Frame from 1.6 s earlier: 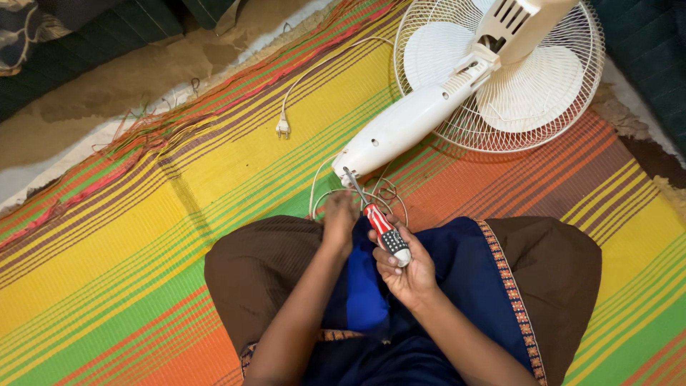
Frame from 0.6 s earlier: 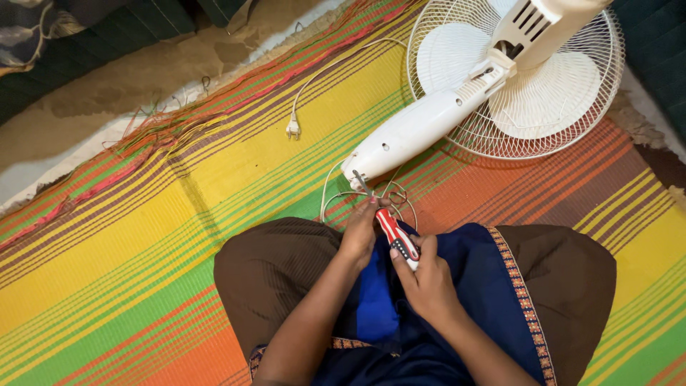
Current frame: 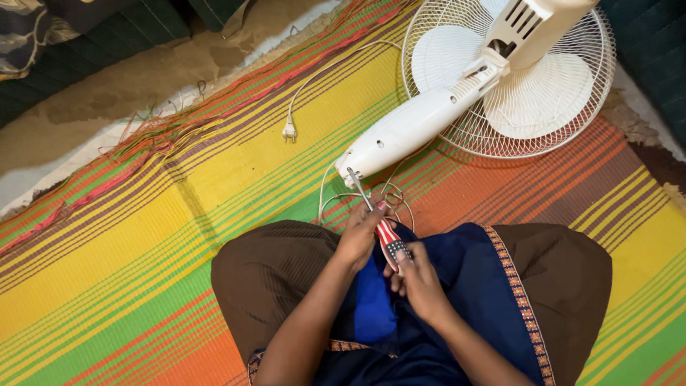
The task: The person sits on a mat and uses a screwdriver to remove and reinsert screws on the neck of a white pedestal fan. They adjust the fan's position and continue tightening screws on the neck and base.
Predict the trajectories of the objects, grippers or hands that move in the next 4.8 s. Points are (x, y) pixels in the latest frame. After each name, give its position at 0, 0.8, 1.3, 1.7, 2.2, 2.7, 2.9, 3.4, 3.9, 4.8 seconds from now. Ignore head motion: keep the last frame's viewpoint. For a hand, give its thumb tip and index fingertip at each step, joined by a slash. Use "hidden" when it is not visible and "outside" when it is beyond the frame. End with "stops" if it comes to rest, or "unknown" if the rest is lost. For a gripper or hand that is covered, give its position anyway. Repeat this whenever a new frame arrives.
screwdriver with stars-and-stripes handle: (382, 224) (387, 220) (386, 217) (383, 215) (377, 212) (377, 207) (381, 205) (381, 203) (372, 179) (379, 184)
left hand: (382, 204)/(388, 196) (383, 205)/(393, 196) (379, 200)/(392, 191) (378, 197)/(390, 189) (367, 188)/(385, 186) (347, 181)/(353, 183) (339, 165)/(343, 159) (339, 158)/(343, 155) (345, 163)/(347, 158) (347, 163)/(351, 160)
right hand: (399, 249)/(398, 248) (391, 266)/(413, 237) (390, 256)/(412, 232) (389, 252)/(409, 231) (378, 247)/(405, 234) (381, 240)/(391, 216) (387, 235)/(396, 211) (385, 224)/(398, 206) (396, 211)/(381, 175) (405, 214)/(389, 181)

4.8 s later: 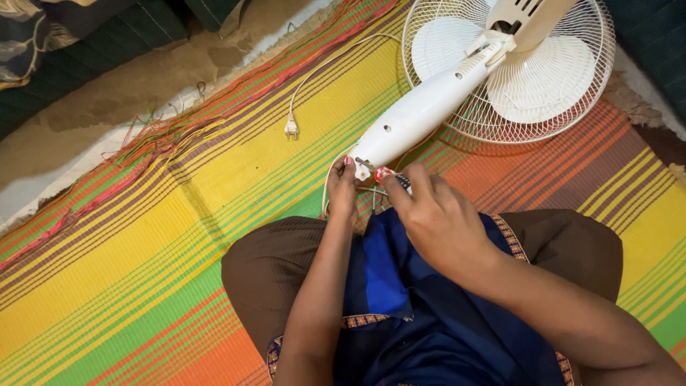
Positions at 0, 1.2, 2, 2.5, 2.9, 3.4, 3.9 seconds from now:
screwdriver with stars-and-stripes handle: (384, 176) (395, 220) (398, 220) (395, 224) (402, 220) (398, 214) (395, 210)
right hand: (411, 204)/(393, 173) (423, 230)/(398, 246) (410, 243)/(417, 235) (410, 249)/(415, 229) (413, 259)/(416, 226) (409, 248)/(411, 217) (399, 238)/(409, 213)

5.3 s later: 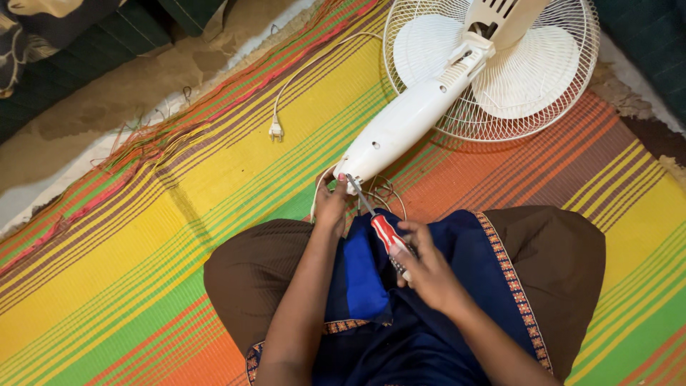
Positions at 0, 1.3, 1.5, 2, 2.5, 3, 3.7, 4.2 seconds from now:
right hand: (399, 241)/(400, 223) (387, 264)/(395, 237) (387, 260)/(399, 242) (401, 246)/(398, 243) (384, 260)/(392, 240) (408, 242)/(396, 243) (397, 259)/(407, 239) (409, 245)/(401, 253)

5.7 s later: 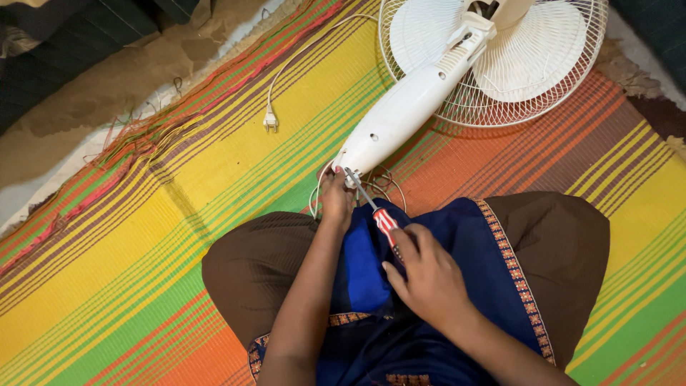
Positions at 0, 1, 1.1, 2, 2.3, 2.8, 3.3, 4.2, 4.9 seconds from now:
right hand: (391, 263)/(401, 230) (402, 242)/(388, 236) (396, 243)/(394, 234) (400, 249)/(397, 237) (410, 242)/(391, 243) (388, 262)/(403, 236) (410, 239)/(404, 241) (391, 252)/(408, 239) (417, 230)/(402, 242)

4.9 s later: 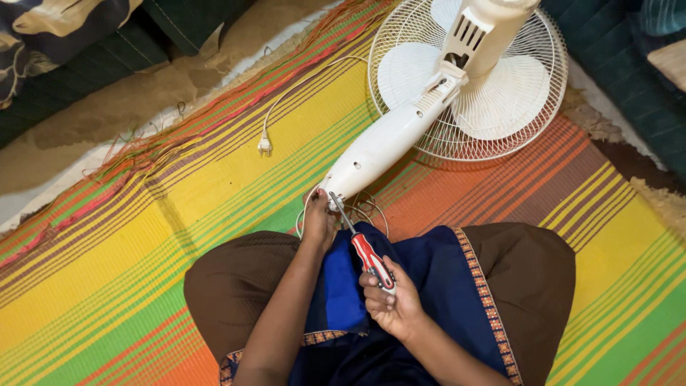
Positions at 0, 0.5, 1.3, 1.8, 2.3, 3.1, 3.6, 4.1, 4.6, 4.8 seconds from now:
screwdriver with stars-and-stripes handle: (360, 243) (406, 248) (451, 218) (459, 222) (501, 228) (517, 223) (481, 186) (481, 191) (457, 191) (414, 202)
left hand: (322, 192)/(321, 186) (314, 190)/(317, 185) (314, 328)/(300, 300) outside outside outside outside/(486, 382) (372, 210)/(348, 164) (361, 201)/(337, 165) (362, 207)/(336, 163)
right hand: (387, 258)/(371, 268) (441, 270)/(421, 279) (464, 234)/(457, 244) (468, 237)/(467, 244) (503, 262)/(521, 255) (547, 239)/(567, 209) (499, 193)/(512, 184) (497, 190)/(513, 186) (484, 200)/(499, 191) (427, 218)/(445, 207)

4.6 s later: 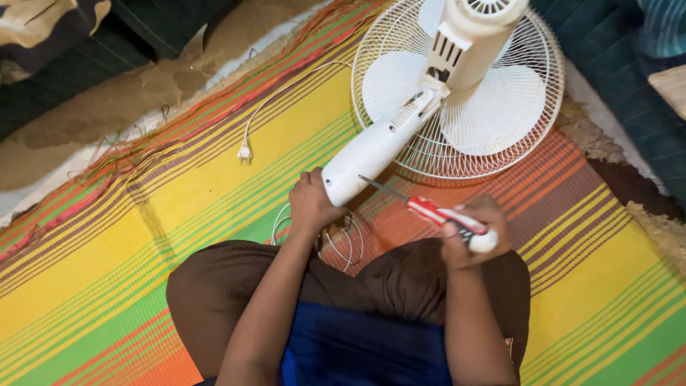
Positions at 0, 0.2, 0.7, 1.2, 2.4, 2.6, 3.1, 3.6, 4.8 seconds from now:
screwdriver with stars-and-stripes handle: (424, 209) (378, 220) (353, 228) (361, 227) (363, 246) (366, 248) (367, 246) (373, 255) (415, 158)
left hand: (344, 210)/(320, 173) (344, 216)/(319, 172) (348, 213)/(320, 172) (351, 211)/(324, 175) (335, 210)/(317, 173) (330, 209)/(317, 172) (330, 206)/(317, 174) (340, 210)/(317, 175) (339, 213)/(318, 174)
right hand: (450, 220)/(466, 210) (390, 236)/(409, 226) (353, 242)/(364, 235) (363, 234)/(392, 239) (364, 263)/(382, 252) (365, 261)/(381, 251) (380, 255)/(383, 254) (390, 274)/(386, 264) (422, 173)/(437, 164)

